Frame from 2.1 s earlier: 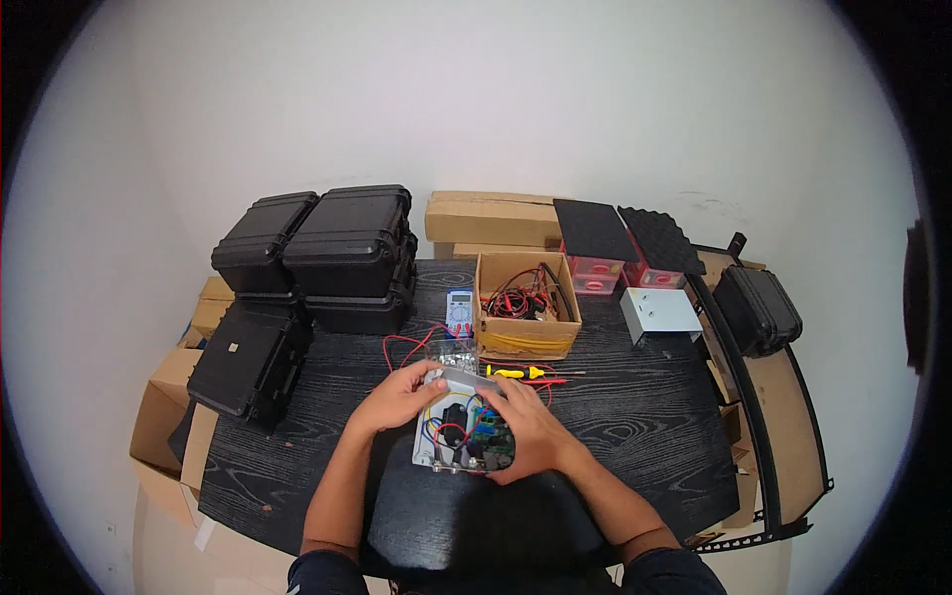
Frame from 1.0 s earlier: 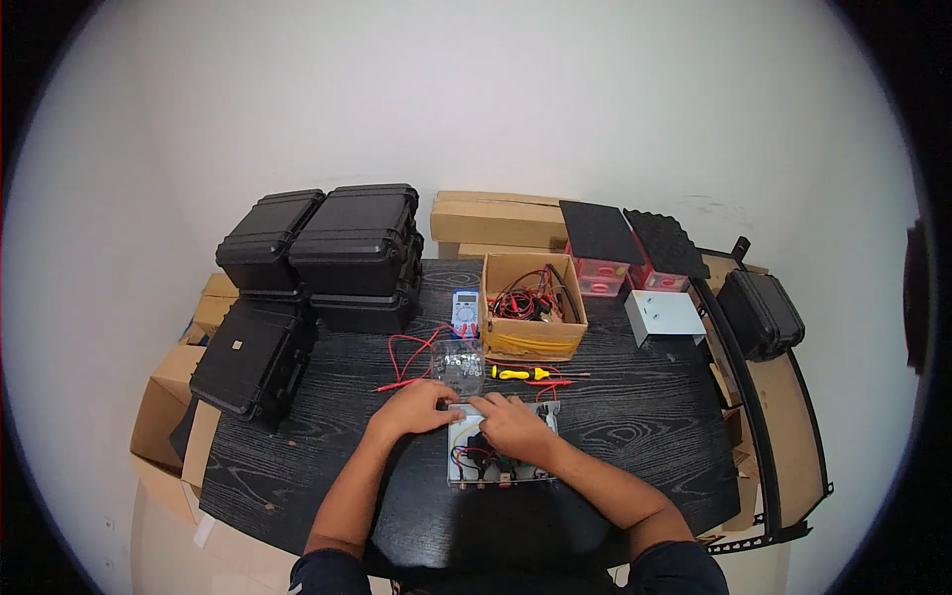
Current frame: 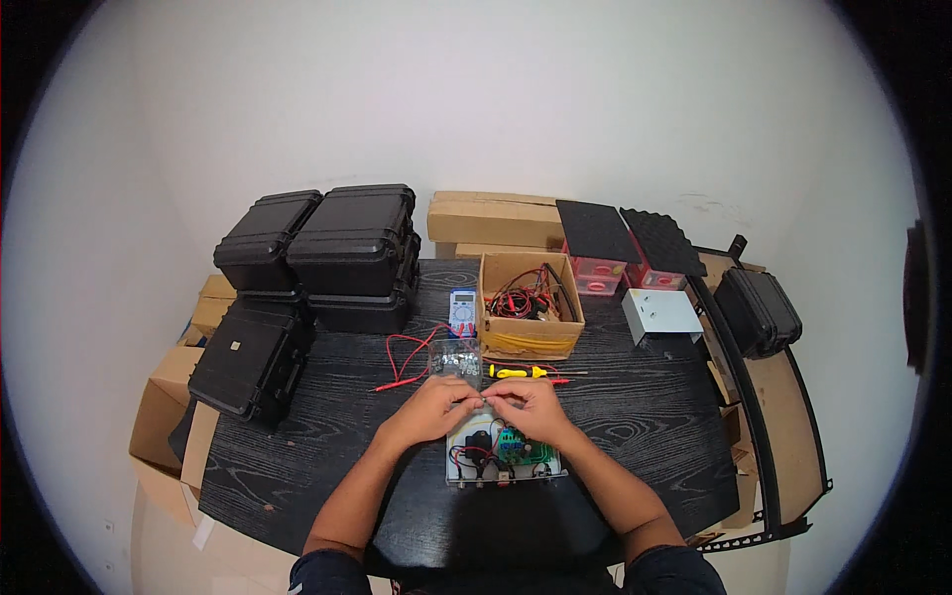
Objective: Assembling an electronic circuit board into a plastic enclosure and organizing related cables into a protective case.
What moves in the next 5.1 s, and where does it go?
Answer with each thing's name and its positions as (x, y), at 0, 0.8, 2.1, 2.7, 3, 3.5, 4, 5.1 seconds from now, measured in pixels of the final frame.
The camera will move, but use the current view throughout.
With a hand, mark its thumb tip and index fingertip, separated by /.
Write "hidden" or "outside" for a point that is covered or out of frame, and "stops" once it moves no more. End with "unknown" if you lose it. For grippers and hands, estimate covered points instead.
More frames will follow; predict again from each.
left hand: (478, 406)/(478, 402) (452, 384)/(453, 378) (466, 456)/(470, 435) (467, 452)/(464, 430) (467, 454)/(468, 430) (486, 417)/(478, 414) (480, 405)/(473, 401) (454, 404)/(451, 397)
right hand: (492, 403)/(487, 393) (474, 369)/(473, 362) (506, 431)/(499, 427) (488, 444)/(488, 440) (491, 439)/(491, 435) (494, 406)/(493, 401) (489, 401)/(488, 394) (499, 398)/(498, 380)

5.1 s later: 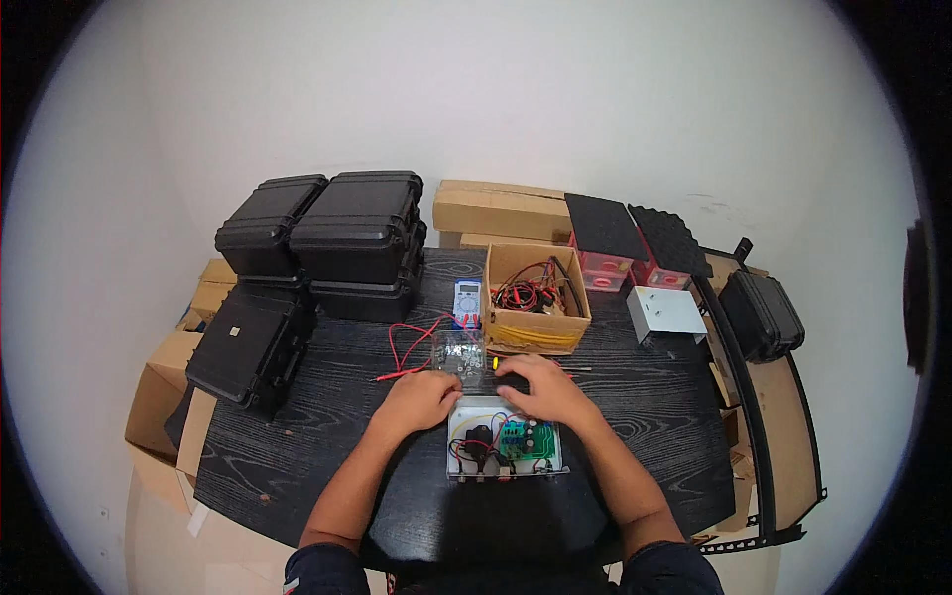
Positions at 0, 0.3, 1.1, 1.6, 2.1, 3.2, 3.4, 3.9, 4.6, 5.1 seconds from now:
open electronics enclosure with circuit board: (504, 437) (504, 437) (504, 437) (506, 437) (518, 437) (680, 310) (675, 306) stops
left hand: (457, 396)/(454, 389) (464, 389)/(462, 379) (480, 398)/(477, 389) (481, 399)/(483, 394) (488, 398)/(489, 394) (499, 411)/(501, 397) stops
right hand: (504, 391)/(503, 373) (549, 429)/(546, 417) (572, 429)/(569, 427) (533, 497)/(513, 495) (534, 475)/(519, 472) (703, 320)/(688, 327) (702, 310)/(687, 317) (700, 305)/(683, 314) (698, 308)/(681, 335) (577, 398)/(585, 409)

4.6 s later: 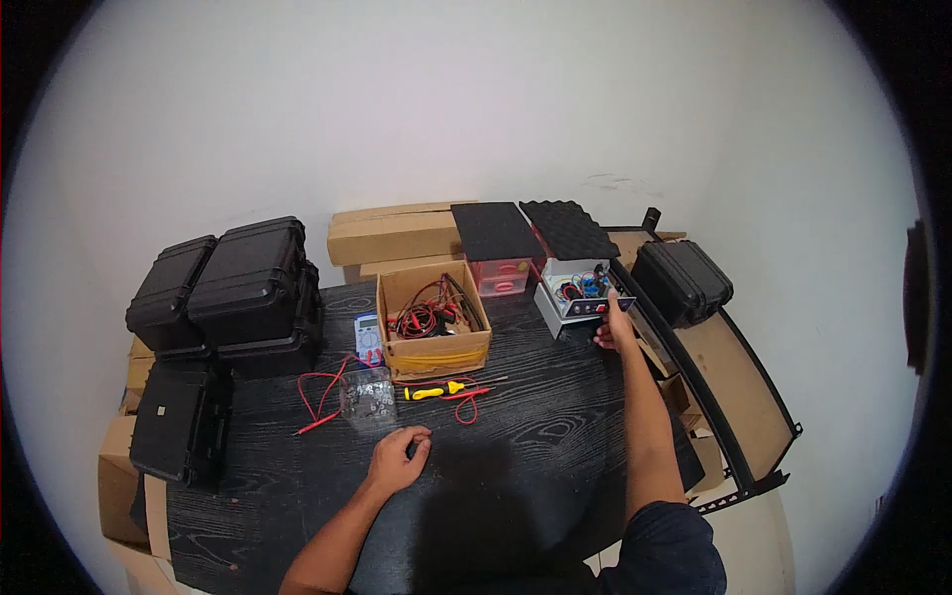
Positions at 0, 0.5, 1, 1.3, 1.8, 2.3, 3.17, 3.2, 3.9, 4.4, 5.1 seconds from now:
black hard case with small sticker: (180, 422) (180, 422) (180, 422) (181, 422) (184, 428) (200, 450) (241, 495) (241, 493) (261, 507) (378, 509) (438, 486)
left hand: (428, 441)/(428, 430) (423, 438)/(422, 428) (258, 432)/(228, 418) (262, 421)/(230, 411) (255, 429)/(235, 438) (255, 494)/(246, 505) (280, 559)/(212, 537) (278, 558)/(210, 535) (256, 570)/(194, 526) (358, 577)/(293, 540) (406, 570)/(384, 536)
right hand: (613, 289)/(603, 319) (504, 408)/(515, 416) (498, 414)/(511, 419) (500, 416)/(512, 420) (498, 419)/(509, 421) (498, 419)/(508, 420) (383, 477)/(380, 465) (366, 480)/(359, 464) (303, 488)/(288, 450) (448, 476)/(428, 447) (506, 552)/(469, 532)

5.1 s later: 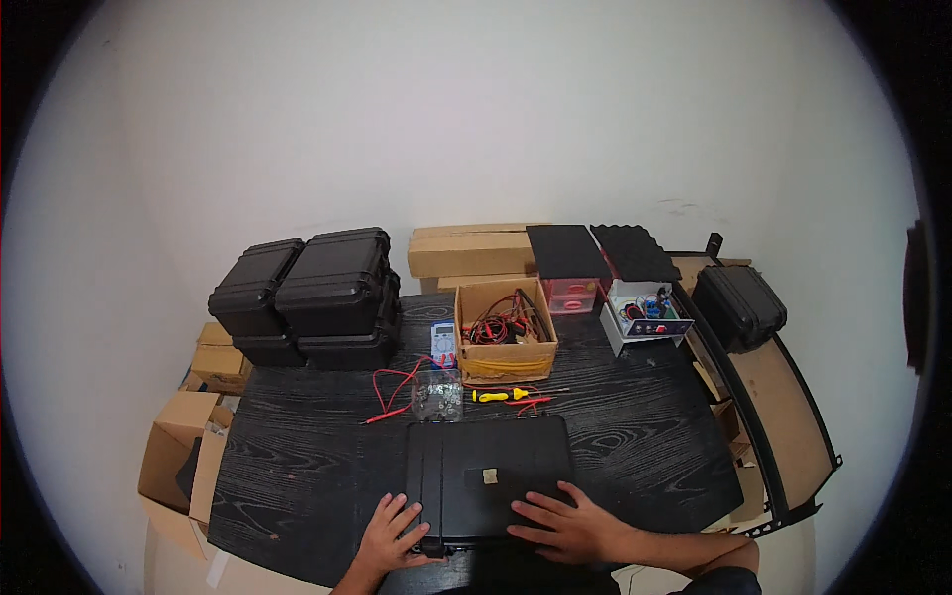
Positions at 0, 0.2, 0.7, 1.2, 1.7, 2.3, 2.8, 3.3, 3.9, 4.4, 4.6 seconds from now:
black hard case with small sticker: (489, 480) (491, 480) (491, 479) (493, 468) (491, 441) (487, 440) (488, 435) (484, 428) (487, 419) (481, 419) (476, 422)
black egg-crate foam sheet: hidden hidden hidden (493, 493) (491, 396) (471, 362) (475, 370) (630, 197) (642, 238) (634, 247) (625, 249)
left hand: (442, 559)/(429, 522) (449, 566)/(430, 519) (447, 571)/(431, 520) (418, 485)/(415, 465) (353, 378)/(381, 326) (412, 388)/(409, 360) (412, 400)/(413, 379) (416, 396)/(409, 366) (414, 400)/(404, 368) stops
right hand: (541, 551)/(511, 524) (534, 548)/(498, 526) (538, 565)/(496, 527) (574, 492)/(590, 437) (569, 379)/(597, 337) (561, 388)/(564, 349) (554, 377)/(560, 348) (658, 244)/(668, 234) (659, 267)/(674, 256) (657, 264)/(668, 259) (654, 262)/(665, 262)

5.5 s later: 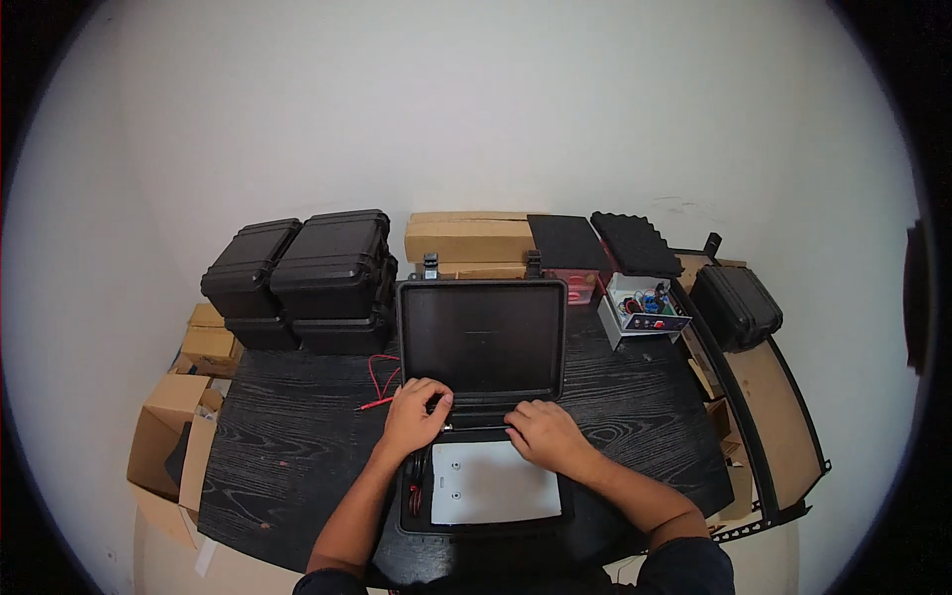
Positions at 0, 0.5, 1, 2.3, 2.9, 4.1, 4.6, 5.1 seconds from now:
thin black probe with metal connector: (480, 427) (480, 428) (481, 428) (512, 249) hidden hidden hidden hidden
coiled black cable with blue and yellow leads: (416, 467) (416, 467) (416, 467) (416, 467) (416, 467) (415, 469) (456, 425) (494, 374)
left hand: (448, 397)/(447, 394) (448, 398)/(445, 395) (446, 395)/(444, 393) (428, 383)/(438, 391) (437, 402)/(432, 401) (420, 437)/(399, 426) (428, 398)/(428, 405) (402, 381)/(384, 351)
right hand: (511, 433)/(511, 422) (509, 437)/(514, 430) (516, 437)/(518, 421) (546, 287)/(546, 273) (523, 308)/(518, 303) (598, 304)/(596, 296) (477, 410)/(463, 395) (615, 344)/(520, 345)

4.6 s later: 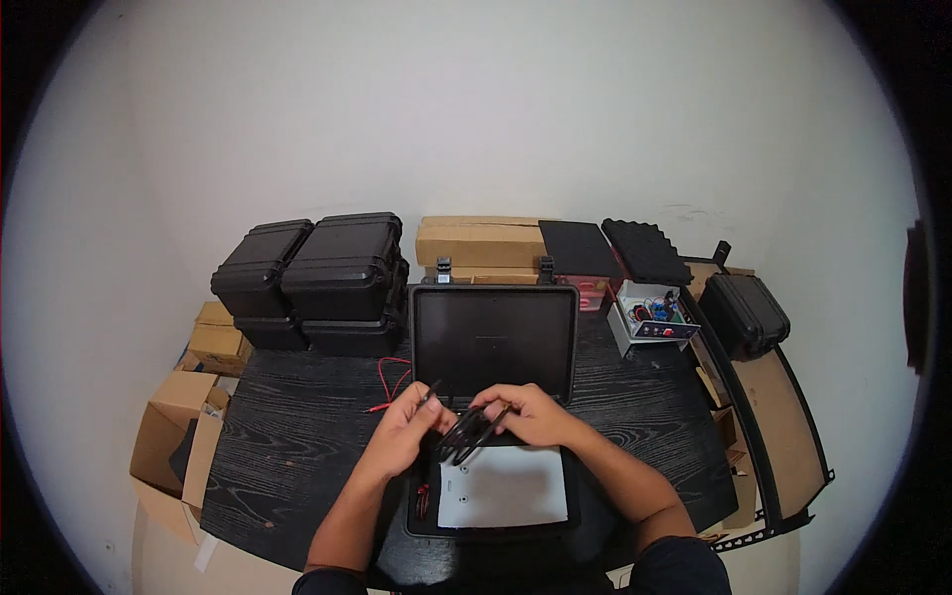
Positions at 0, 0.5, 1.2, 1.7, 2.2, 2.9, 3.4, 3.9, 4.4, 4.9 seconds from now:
coiled black cable with blue and yellow leads: (467, 430) (507, 380) (540, 455) (661, 299) (558, 266) hidden hidden hidden hidden hidden
left hand: (440, 402)/(440, 409) (414, 385)/(397, 354) (493, 438)/(515, 448) (495, 424)/(501, 414) (490, 430)/(490, 421) (496, 435)/(495, 430) (497, 437)/(495, 433) (497, 439)/(495, 435) (468, 445)/(456, 433) (441, 474)/(415, 463)
right hand: (488, 415)/(474, 400) (627, 353)/(532, 351) (557, 500)/(509, 378) (627, 298)/(694, 239) (545, 255)/(578, 235) (537, 279)/(524, 266) (529, 307)/(520, 286) (535, 332)/(522, 307) (542, 348)/(530, 328) (541, 330)/(530, 315)

